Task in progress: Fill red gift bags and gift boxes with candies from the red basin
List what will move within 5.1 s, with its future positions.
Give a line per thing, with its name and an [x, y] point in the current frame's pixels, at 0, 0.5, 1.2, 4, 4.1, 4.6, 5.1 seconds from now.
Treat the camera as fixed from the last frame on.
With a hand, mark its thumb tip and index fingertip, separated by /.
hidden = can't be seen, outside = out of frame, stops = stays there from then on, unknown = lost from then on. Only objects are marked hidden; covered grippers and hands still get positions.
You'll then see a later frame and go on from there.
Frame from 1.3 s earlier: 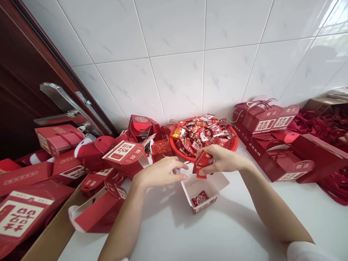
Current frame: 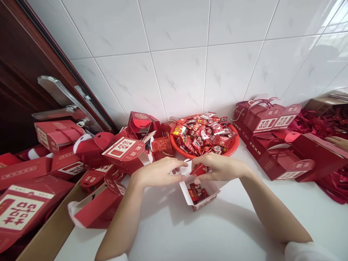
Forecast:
red gift box with white lining: [201, 191] [201, 191] [198, 202] [277, 129] stops
red gift box with white lining: [127, 155] [127, 155] [127, 155] [127, 155] [127, 155] [140, 160] [198, 180]
handful of red wrapped candies: [200, 172] [197, 191] hidden hidden hidden hidden hidden
left hand: [187, 177]/[187, 168] [187, 186]/[188, 174] [190, 190]/[187, 184] [152, 149]/[153, 139] [137, 142]/[137, 133] [150, 161]/[140, 135] [196, 194]/[194, 142]
right hand: [195, 182]/[194, 174] [213, 169]/[217, 168] [205, 222]/[212, 204] unknown

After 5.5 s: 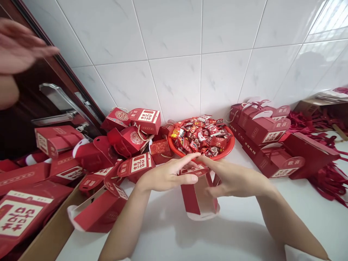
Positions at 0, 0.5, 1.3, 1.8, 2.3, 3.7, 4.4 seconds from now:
red gift box with white lining: [199, 191] [198, 181] [190, 189] [194, 185] [198, 184] [195, 183] [195, 183]
left hand: [198, 180]/[200, 153] [189, 163]/[191, 169] [173, 194]/[187, 168] [179, 190]/[182, 168] [183, 182]/[183, 166] [198, 151]/[194, 154] [195, 149]/[195, 149]
right hand: [210, 191]/[193, 168] [214, 168]/[210, 166] [206, 178]/[216, 181] [205, 194]/[215, 183] [211, 185]/[209, 169] [196, 150]/[200, 150] [200, 137]/[204, 140]

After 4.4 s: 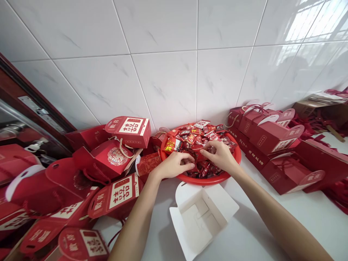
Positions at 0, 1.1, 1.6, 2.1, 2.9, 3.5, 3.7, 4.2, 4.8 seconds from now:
handful of red and white wrapped candies: [203, 152] [221, 143] [208, 156] [208, 155] [221, 144] [224, 144] stops
white candy packet with red characters: hidden hidden hidden hidden hidden hidden hidden [205, 145] [204, 159]
left hand: [196, 165]/[195, 165] [197, 166]/[195, 167] [200, 152]/[199, 150] [203, 154]/[202, 150] [192, 155]/[197, 146] [190, 155]/[195, 150] [193, 154]/[194, 154] [185, 156]/[187, 153] [194, 162]/[199, 147]
right hand: [202, 149]/[206, 153] [218, 145]/[215, 136] [207, 153]/[220, 160] [204, 160]/[204, 156] [220, 137]/[223, 137] [223, 133]/[221, 136] [224, 133]/[222, 137] [223, 133]/[223, 138] [222, 136]/[222, 139]

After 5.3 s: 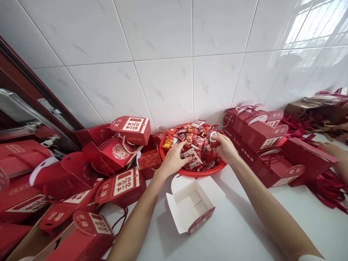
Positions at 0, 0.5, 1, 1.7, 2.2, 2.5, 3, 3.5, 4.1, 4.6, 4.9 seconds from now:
handful of red and white wrapped candies: [213, 141] [207, 145] [211, 143] stops
white candy packet with red characters: [192, 157] [193, 147] [200, 139] stops
left hand: [190, 158]/[189, 142] [188, 144]/[185, 144] [189, 155]/[191, 157] [189, 168]/[192, 165] [188, 151]/[191, 149] [185, 146]/[188, 144] [178, 149]/[182, 148] [182, 158]/[183, 152] [171, 159]/[182, 156] [180, 163]/[185, 165] [176, 163]/[184, 161]
right hand: [211, 137]/[213, 139] [204, 139]/[206, 143] [208, 136]/[211, 140] stops

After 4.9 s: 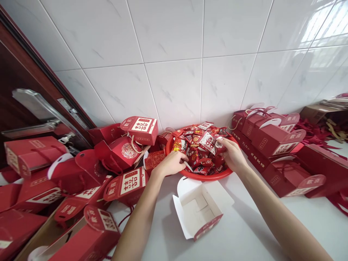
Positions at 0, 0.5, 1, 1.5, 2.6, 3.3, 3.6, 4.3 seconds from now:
left hand: [182, 165]/[190, 163] [175, 160]/[187, 153] [182, 156]/[185, 153] [183, 145]/[185, 147] [180, 153]/[188, 149] [182, 157]/[192, 151] [185, 157]/[192, 150] [185, 156]/[190, 157]

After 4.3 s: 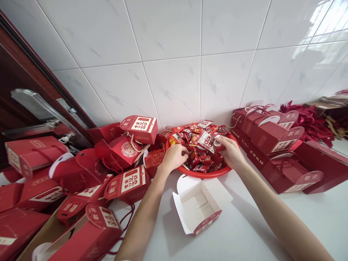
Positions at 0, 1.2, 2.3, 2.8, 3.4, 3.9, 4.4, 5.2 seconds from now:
handful of red and white wrapped candies: [217, 144] [213, 146] [222, 143] [228, 142] [226, 142] [225, 143] [243, 136] [235, 132]
white candy packet with red characters: [206, 141] [203, 145] [200, 153] stops
left hand: [185, 155]/[190, 155] [198, 145]/[198, 143] [187, 145]/[187, 139] [191, 145]/[184, 140] [191, 144]/[186, 144] [188, 142]/[184, 137] [194, 124]/[189, 120] [208, 145]/[207, 143]
right hand: [214, 137]/[216, 140] [210, 141]/[210, 146] [221, 135]/[222, 138] [225, 139]/[227, 139] [223, 139]/[225, 139] [222, 140]/[225, 140] [240, 132]/[242, 133] [229, 130]/[234, 131]

